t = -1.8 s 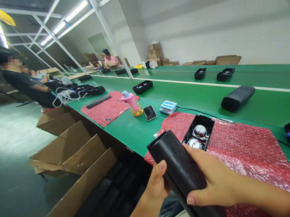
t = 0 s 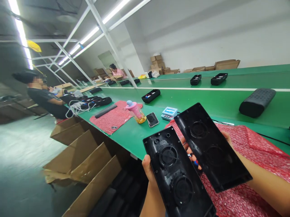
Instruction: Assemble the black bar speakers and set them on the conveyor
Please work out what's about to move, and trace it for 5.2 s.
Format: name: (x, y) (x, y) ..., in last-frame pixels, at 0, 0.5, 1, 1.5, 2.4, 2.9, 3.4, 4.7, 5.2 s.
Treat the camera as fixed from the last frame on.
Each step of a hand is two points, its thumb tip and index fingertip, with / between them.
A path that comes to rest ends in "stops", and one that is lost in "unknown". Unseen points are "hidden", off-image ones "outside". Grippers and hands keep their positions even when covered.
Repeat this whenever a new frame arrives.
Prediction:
black speaker base with drivers: (195, 160) (195, 160) (195, 160) (195, 160) (195, 160) (195, 160) (195, 160) (190, 143) (189, 143)
black curved speaker cover: (212, 146) (215, 143) (207, 154) (192, 144) (179, 138) (194, 137) (207, 123) (186, 131) (186, 127)
black curved speaker cover: (177, 174) (167, 181) (169, 179) (171, 178) (169, 174) (162, 166) (232, 164) (240, 172) (240, 172)
left hand: (146, 156)/(185, 140) (138, 159)/(178, 145) (149, 153)/(168, 146) (153, 154)/(172, 150) (153, 153)/(171, 148) (149, 147)/(163, 140) (193, 141)/(201, 135) (186, 145)/(184, 126) (186, 146)/(183, 126)
right hand: (221, 133)/(186, 141) (217, 151)/(193, 133) (218, 147)/(187, 133) (207, 141)/(183, 141) (187, 132)/(177, 112) (192, 129)/(188, 127) (247, 166)/(233, 164) (202, 127)/(194, 119) (204, 141)/(194, 131)

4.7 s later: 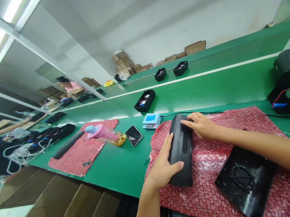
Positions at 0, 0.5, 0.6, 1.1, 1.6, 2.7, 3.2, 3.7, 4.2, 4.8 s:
right hand: (193, 128)/(181, 122) (200, 143)/(186, 136) (199, 146)/(185, 139) (199, 153)/(184, 151) (205, 155)/(186, 151) (205, 155)/(185, 151) (205, 155)/(186, 151) (204, 155)/(186, 150) (204, 154)/(186, 150) (205, 146)/(186, 143)

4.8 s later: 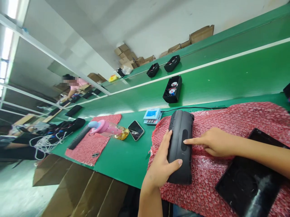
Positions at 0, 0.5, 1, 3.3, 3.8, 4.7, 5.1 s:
black speaker base with drivers: (184, 148) (185, 148) (183, 147) hidden (182, 94) stops
black curved speaker cover: (175, 145) (176, 144) (173, 142) hidden (182, 85) stops
black speaker base with drivers: (173, 89) (173, 89) (173, 89) (191, 79) (168, 142) (169, 156) (171, 153)
left hand: (180, 159)/(170, 133) (181, 160)/(171, 132) (181, 150)/(169, 130) (187, 61)/(185, 72) (168, 128)/(163, 141) (165, 169)/(136, 173) (169, 168)/(143, 168)
right hand: (205, 144)/(185, 141) (200, 144)/(186, 137) (201, 140)/(184, 133) unknown

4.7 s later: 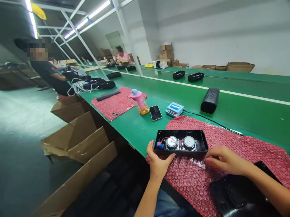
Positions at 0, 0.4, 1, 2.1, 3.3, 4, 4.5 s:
black speaker base with drivers: (181, 143) (181, 143) (185, 144) (185, 148) (184, 149) (187, 146) (188, 146)
left hand: (172, 152)/(150, 142) (174, 153)/(155, 142) (177, 155)/(158, 144) (176, 159)/(155, 149) (176, 160)/(154, 150) (179, 156)/(170, 142) (177, 155)/(173, 146)
right hand: (208, 158)/(206, 162) (204, 155)/(207, 127) (206, 161)/(203, 134) (205, 158)/(203, 135) (206, 158)/(204, 133) (251, 200)/(246, 195) (267, 206)/(251, 198)

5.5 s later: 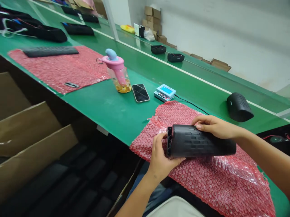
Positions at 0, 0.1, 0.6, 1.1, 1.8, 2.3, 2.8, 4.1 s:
black curved speaker cover: (203, 141) (196, 138) (185, 142) (182, 142) (198, 140) (199, 138) (199, 124) (208, 124)
black speaker base with drivers: (171, 143) (193, 154) (186, 157) (184, 157) (195, 154) (190, 151) (190, 136) (200, 137)
left hand: (182, 155)/(167, 134) (183, 159)/(164, 132) (181, 160)/(168, 133) (181, 160)/(168, 134) (175, 155)/(165, 135) (172, 150)/(162, 134) (177, 128)/(176, 113) (189, 147)/(196, 119)
right hand: (194, 126)/(191, 129) (188, 125)/(185, 126) (198, 160)/(183, 127) (196, 157)/(184, 127) (253, 103)/(258, 126) (200, 143)/(203, 146) (205, 144)/(201, 123) (214, 148)/(203, 133)

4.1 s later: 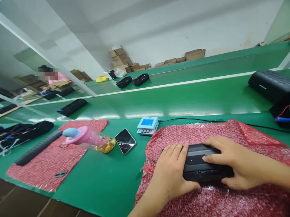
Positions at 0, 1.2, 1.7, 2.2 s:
black curved speaker cover: (202, 151) (196, 151) stops
black speaker base with drivers: (203, 169) (197, 170) stops
left hand: (197, 190)/(189, 146) (203, 193)/(189, 148) stops
right hand: (228, 176)/(204, 162) (213, 181)/(190, 166) (214, 179)/(187, 164) (215, 178)/(186, 164)

